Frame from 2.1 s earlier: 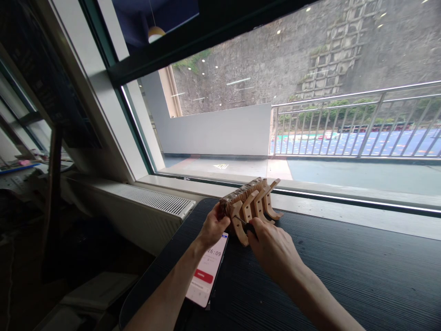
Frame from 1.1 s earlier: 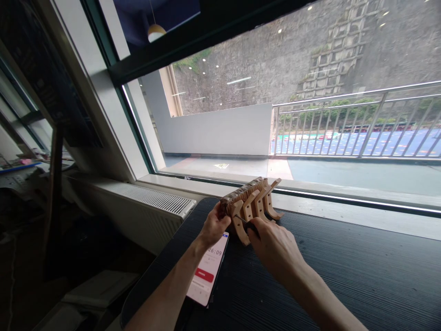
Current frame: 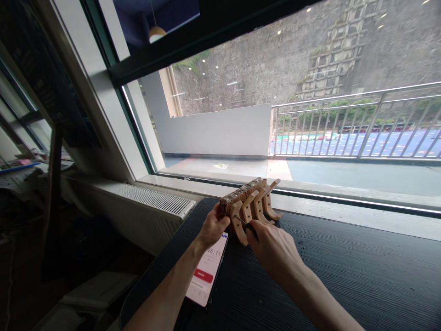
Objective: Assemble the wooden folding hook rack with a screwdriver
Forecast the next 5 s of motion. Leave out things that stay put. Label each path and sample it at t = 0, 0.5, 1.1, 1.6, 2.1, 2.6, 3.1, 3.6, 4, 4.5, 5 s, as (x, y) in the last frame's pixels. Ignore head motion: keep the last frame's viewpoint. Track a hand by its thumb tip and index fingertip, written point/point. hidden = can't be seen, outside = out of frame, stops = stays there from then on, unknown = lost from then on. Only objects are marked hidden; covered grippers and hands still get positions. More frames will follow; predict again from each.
right hand: (252, 229)/(253, 233) (256, 232)/(253, 237) (253, 233)/(251, 231) (259, 235)/(254, 238) (251, 232)/(252, 236) (258, 233)/(255, 237) (252, 232)/(254, 239) (261, 235)/(254, 239) (253, 230)/(255, 240) (260, 234)/(254, 237) (252, 231)/(253, 238)

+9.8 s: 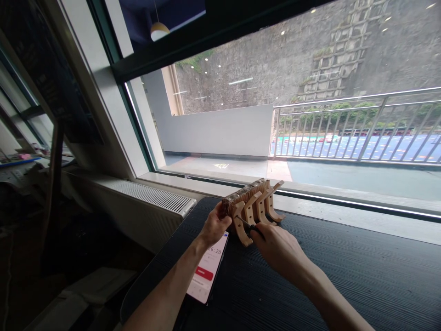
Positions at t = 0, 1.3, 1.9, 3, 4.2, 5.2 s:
right hand: (254, 230)/(257, 241) (265, 239)/(257, 233) (254, 234)/(256, 242) (259, 234)/(257, 234) stops

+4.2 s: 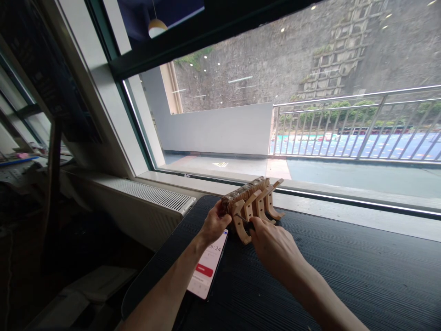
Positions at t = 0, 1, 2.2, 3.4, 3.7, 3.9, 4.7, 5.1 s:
right hand: (256, 230)/(253, 232) (258, 231)/(253, 235) (255, 230)/(257, 239) (261, 234)/(254, 234) (258, 235)/(253, 236) (251, 230)/(252, 241) (257, 230)/(254, 235) (253, 227)/(254, 242)

